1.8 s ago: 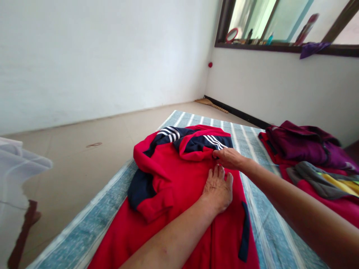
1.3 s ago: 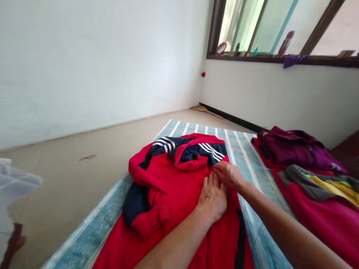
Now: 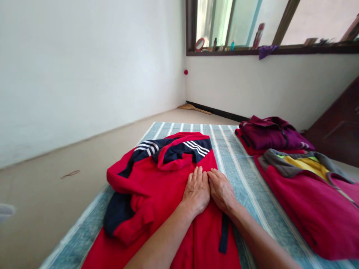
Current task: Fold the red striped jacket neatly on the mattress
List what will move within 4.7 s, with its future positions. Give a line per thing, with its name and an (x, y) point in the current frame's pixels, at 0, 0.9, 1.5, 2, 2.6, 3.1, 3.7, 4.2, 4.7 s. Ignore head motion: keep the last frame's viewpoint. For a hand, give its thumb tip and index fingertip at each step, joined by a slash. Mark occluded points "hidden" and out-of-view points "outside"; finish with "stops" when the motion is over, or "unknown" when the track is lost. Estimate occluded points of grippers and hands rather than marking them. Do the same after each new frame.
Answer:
red jacket with navy panels and white stripes: (168, 198) (181, 182) (179, 182) (177, 185) (174, 190) (172, 200) (172, 204) (171, 209) (173, 221)
left hand: (204, 181)/(206, 173) (210, 172)/(207, 163) (209, 172)/(204, 162) (208, 172)/(203, 162) (208, 173)/(204, 162) (206, 177)/(203, 165) (205, 181)/(202, 169) (206, 188)/(203, 173) (214, 211)/(209, 190)

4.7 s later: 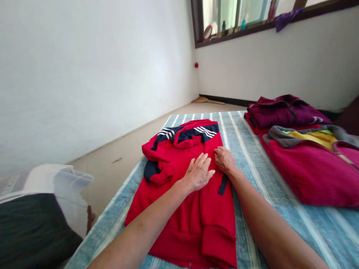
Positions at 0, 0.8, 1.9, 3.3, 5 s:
left hand: (213, 172)/(211, 160) (238, 228)/(230, 200) (237, 254)/(228, 220) (180, 254)/(188, 239) (176, 252)/(186, 242)
right hand: (216, 154)/(214, 156) (218, 153)/(217, 157) (218, 155)/(216, 157) (222, 260)/(214, 242) (215, 253)/(211, 240)

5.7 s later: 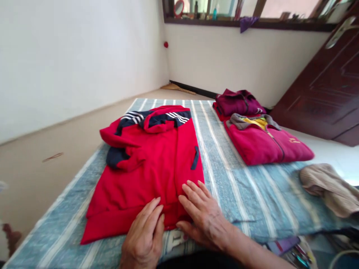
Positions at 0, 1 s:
right hand: (179, 224)/(178, 200) (170, 207)/(176, 189)

